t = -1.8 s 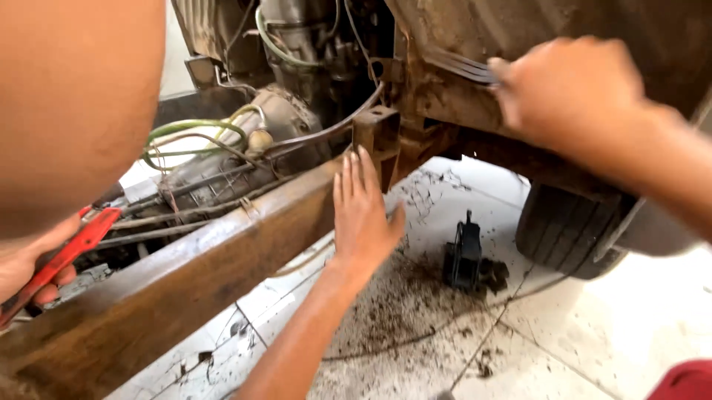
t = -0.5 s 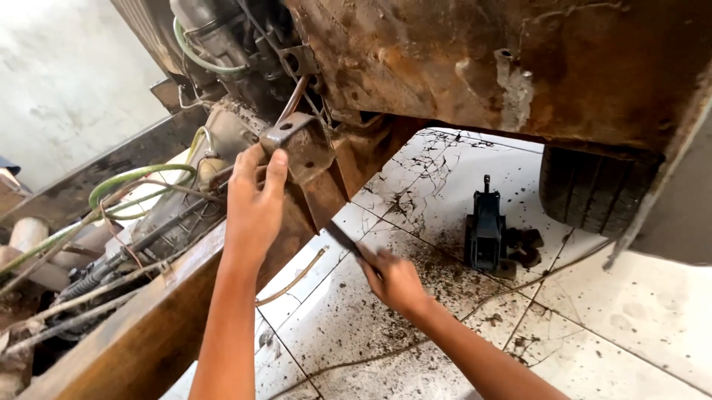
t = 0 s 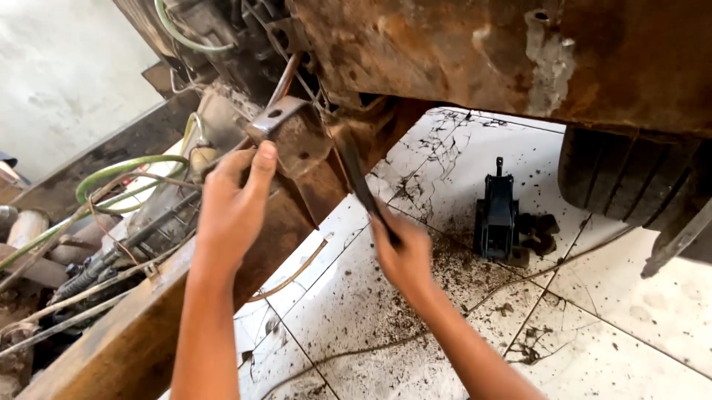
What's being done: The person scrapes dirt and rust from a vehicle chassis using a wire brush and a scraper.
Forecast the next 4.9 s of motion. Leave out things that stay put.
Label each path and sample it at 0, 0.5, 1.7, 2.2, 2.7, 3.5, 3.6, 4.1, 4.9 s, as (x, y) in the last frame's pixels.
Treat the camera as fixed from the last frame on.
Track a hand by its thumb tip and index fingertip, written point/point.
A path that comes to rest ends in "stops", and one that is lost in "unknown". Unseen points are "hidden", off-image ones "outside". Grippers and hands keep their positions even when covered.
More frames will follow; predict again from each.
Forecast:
black-handled wire brush: (363, 187) (353, 173) (139, 363) (87, 359) (122, 354) (203, 237) (179, 300) outside outside
left hand: (271, 149)/(266, 165) (268, 179)/(256, 166) outside outside outside (173, 333)/(96, 316) (177, 335)/(104, 321) (292, 377)/(269, 332) (316, 370)/(304, 325)
right hand: (379, 222)/(378, 203) (362, 214)/(361, 191) (169, 345)/(197, 332) (131, 354)/(155, 350) (190, 314)/(217, 301) (243, 262)/(269, 255) (213, 289)/(236, 272) outside outside

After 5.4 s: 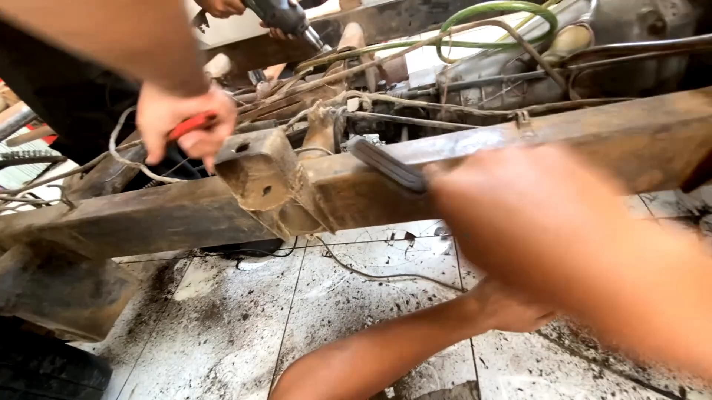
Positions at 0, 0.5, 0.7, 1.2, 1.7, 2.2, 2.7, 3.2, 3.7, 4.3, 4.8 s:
black-handled wire brush: (412, 180) (428, 182) (641, 176) (678, 169) (576, 188) (461, 215) (404, 196) (533, 162) (604, 147) (596, 120) (577, 133)
left hand: (560, 310)/(584, 271) (530, 286)/(535, 261) (459, 290)/(465, 262) (437, 311)/(441, 283) (435, 312)/(434, 299) (430, 314)/(426, 302) (437, 311)/(430, 298) (568, 325)/(573, 306) (500, 162)/(480, 149) (430, 130)/(390, 139) (413, 125)/(388, 141)
right hand: (506, 183)/(511, 182) (486, 222)/(469, 175) (597, 211)/(626, 172) (609, 206)/(615, 200) (548, 219)/(545, 214) (486, 245)/(485, 226) (429, 240)/(430, 195) (555, 219)/(582, 175) (685, 180)/(651, 169) (671, 141)/(673, 150) (598, 144)/(586, 105)

